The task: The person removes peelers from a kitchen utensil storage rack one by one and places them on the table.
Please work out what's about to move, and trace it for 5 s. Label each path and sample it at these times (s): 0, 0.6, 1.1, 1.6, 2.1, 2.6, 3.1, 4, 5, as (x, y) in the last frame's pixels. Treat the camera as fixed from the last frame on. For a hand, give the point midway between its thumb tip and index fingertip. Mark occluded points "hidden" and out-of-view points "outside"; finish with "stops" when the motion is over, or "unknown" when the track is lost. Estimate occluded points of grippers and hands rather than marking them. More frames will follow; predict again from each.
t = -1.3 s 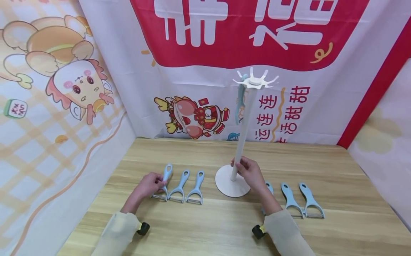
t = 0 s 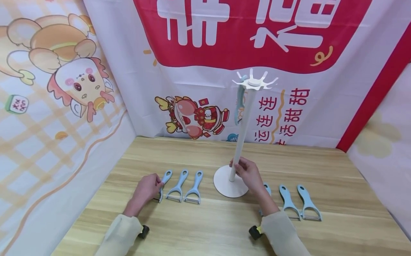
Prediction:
pale mint-blue peeler: (240, 101) (240, 101) (240, 101) (240, 101) (240, 100) (238, 94) (231, 86) (218, 99) (212, 116)
left hand: (159, 184) (178, 166) (207, 139) (228, 109) (240, 99) (241, 96) (234, 88) (220, 100) (212, 117)

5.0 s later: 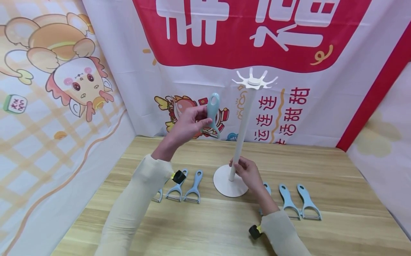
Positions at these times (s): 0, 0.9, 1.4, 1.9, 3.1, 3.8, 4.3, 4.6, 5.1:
pale mint-blue peeler: (212, 116) (200, 132) (193, 141) (186, 151) (169, 164) (155, 169) (147, 175) (145, 177) (146, 179)
left hand: (211, 117) (199, 135) (191, 144) (185, 152) (167, 166) (154, 171) (146, 175) stops

